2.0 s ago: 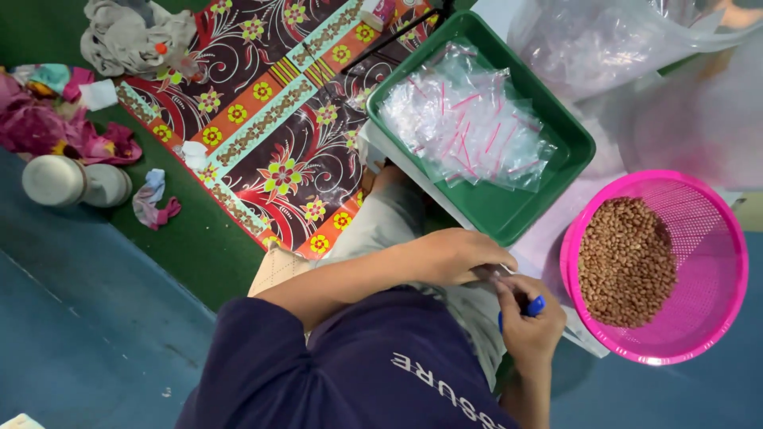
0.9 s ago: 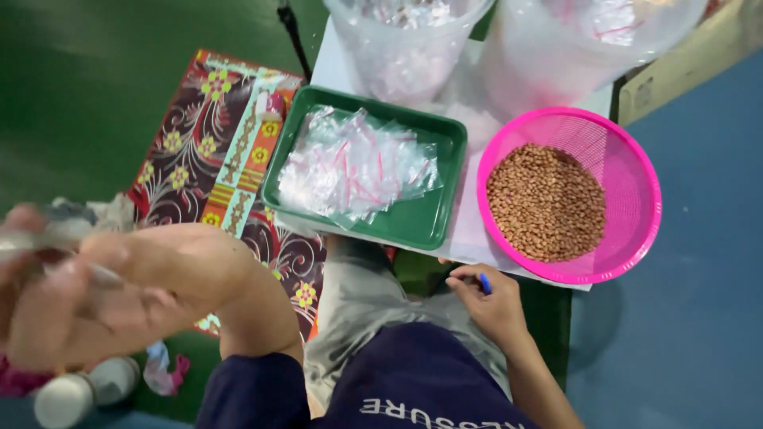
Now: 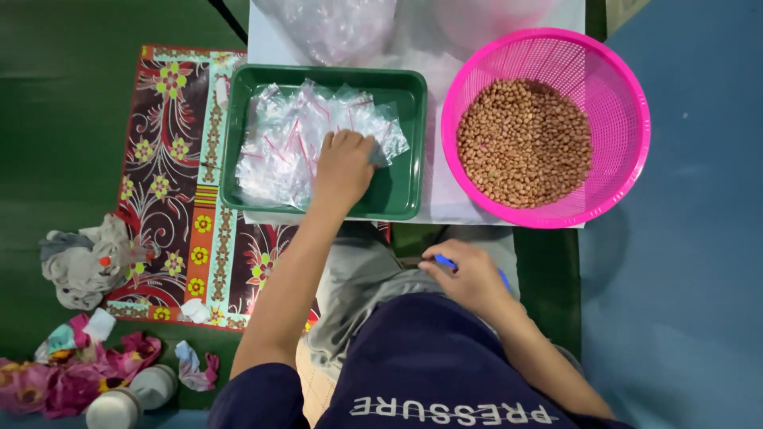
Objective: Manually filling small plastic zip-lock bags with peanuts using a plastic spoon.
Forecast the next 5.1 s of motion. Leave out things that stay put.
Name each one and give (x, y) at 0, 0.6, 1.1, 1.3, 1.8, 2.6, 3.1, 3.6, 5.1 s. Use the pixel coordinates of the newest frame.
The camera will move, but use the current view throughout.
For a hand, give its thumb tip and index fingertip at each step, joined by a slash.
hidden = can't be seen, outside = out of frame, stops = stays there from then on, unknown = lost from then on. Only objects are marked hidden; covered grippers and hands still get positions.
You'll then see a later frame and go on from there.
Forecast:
blue plastic spoon: (459, 267) (458, 246) (465, 260) (468, 262) (455, 272) (478, 268) (556, 162) (522, 172) (520, 176)
small clear zip-lock bag: hidden (383, 234) (401, 244) (400, 226) (401, 236) (419, 282) (374, 242) (374, 237) (353, 222)
left hand: (371, 167)/(372, 142) (383, 214)/(387, 212) (387, 258)/(387, 245) (387, 244)/(380, 230) (411, 262)/(406, 260) (401, 292)/(402, 284) (363, 246)/(366, 237) (364, 241)/(365, 234) (353, 224)/(348, 225)
right hand: (424, 263)/(425, 257) (417, 269)/(433, 215) (431, 246)/(430, 233) (435, 248)/(445, 233) (418, 265)/(419, 254) (435, 277)/(440, 274) (620, 194)/(583, 165) (543, 190)/(531, 176) (547, 190)/(535, 183)

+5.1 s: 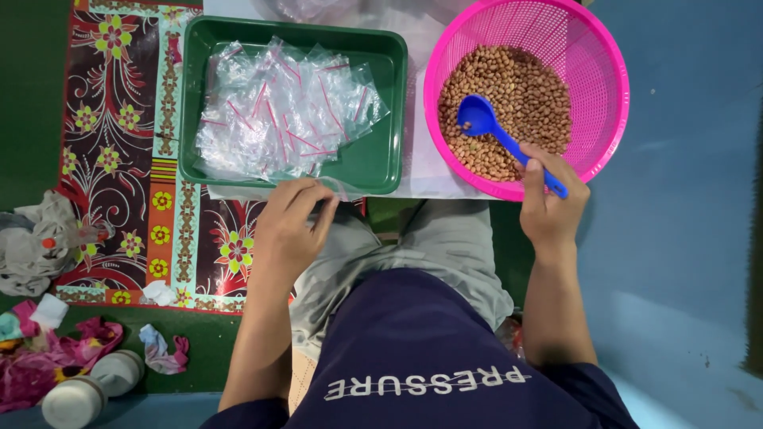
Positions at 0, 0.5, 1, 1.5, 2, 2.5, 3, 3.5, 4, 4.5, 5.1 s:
blue plastic spoon: (508, 142) (514, 136) (461, 155) (403, 181) (437, 213) (439, 228) (450, 223) (464, 213) (456, 221) (438, 227) (441, 227)
small clear zip-lock bag: (335, 191) (333, 188) (340, 164) (341, 157) (389, 196) (394, 221) (397, 220) outside hidden hidden hidden
left hand: (335, 193)/(330, 194) (334, 191)/(328, 191) (342, 166)/(337, 160) (351, 167)/(331, 155) (370, 223)/(387, 200) (386, 232)/(386, 219) (385, 224)/(387, 214) outside (324, 88)/(321, 57) (334, 110)/(336, 106) (353, 127)/(350, 118)
right hand: (536, 156)/(523, 149) (556, 154)/(534, 144) (513, 182)/(493, 163) (441, 246)/(433, 220) (400, 231)/(412, 191) (408, 233)/(406, 223) (411, 232)/(412, 215) (427, 219)/(426, 210) (423, 227)/(424, 219) (408, 233)/(410, 226) (412, 238)/(414, 228)

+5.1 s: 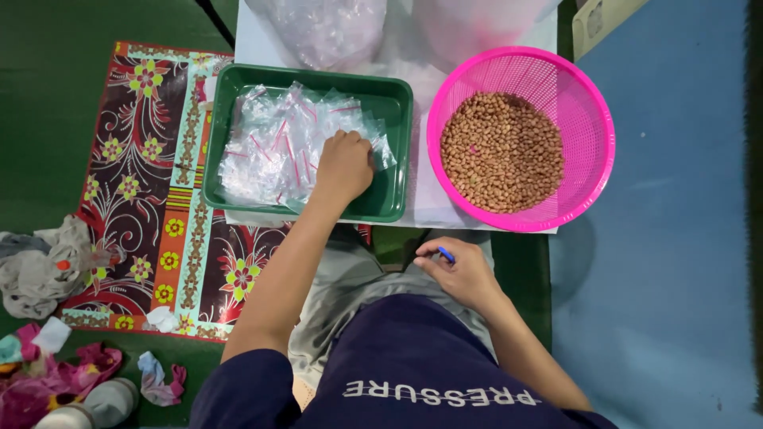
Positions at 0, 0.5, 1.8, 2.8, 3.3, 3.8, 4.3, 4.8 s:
blue plastic spoon: (447, 255) (452, 253) (434, 250) (409, 219) (434, 225) (435, 268) stops
small clear zip-lock bag: (377, 150) (381, 172) hidden hidden hidden hidden hidden hidden
small clear zip-lock bag: hidden hidden hidden (321, 174) (303, 186) (401, 242) stops
left hand: (369, 162)/(367, 154) (365, 176)/(361, 174) (314, 155)/(326, 158) (334, 167)/(331, 165) (315, 185)/(316, 185) (404, 250)/(398, 239) (399, 250)/(396, 241) (396, 252)/(395, 246)
right hand: (420, 263)/(422, 255) (414, 258)/(418, 249) (409, 260)/(409, 250) (375, 210)/(377, 170) (405, 224)/(417, 198) (396, 254)/(404, 237) (405, 248)/(407, 244) (396, 255)/(404, 240)

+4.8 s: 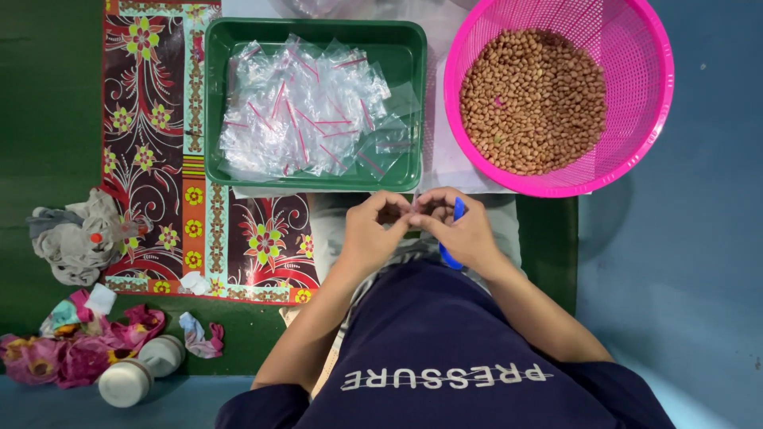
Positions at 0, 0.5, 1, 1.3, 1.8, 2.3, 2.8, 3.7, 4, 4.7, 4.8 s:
blue plastic spoon: (454, 231) (473, 222) (493, 233) (581, 134) (536, 128) (550, 123) (538, 131) (526, 211) (469, 202) (482, 223) (488, 227)
small clear zip-lock bag: (415, 206) (420, 206) (422, 216) (384, 169) (379, 153) (367, 146) (361, 150) (373, 142) (422, 183) (435, 208) (434, 215)
left hand: (411, 215)/(409, 210) (410, 218)/(416, 214) (419, 222)/(410, 223) (375, 193)/(370, 176) (360, 172)/(357, 165) (354, 154)/(351, 153) (353, 152)/(353, 144) (373, 154)/(366, 148) (400, 210)/(408, 198) (421, 221)/(423, 211) (424, 221)/(425, 213)
right hand: (411, 220)/(419, 202) (427, 211)/(430, 214) (476, 210)/(463, 203) (652, 145)/(620, 135) (561, 147)/(551, 134) (581, 149)/(567, 134) (571, 162)/(562, 145) (598, 302)/(551, 259) (434, 223)/(445, 175) (447, 224)/(447, 214) (449, 224)/(447, 216)

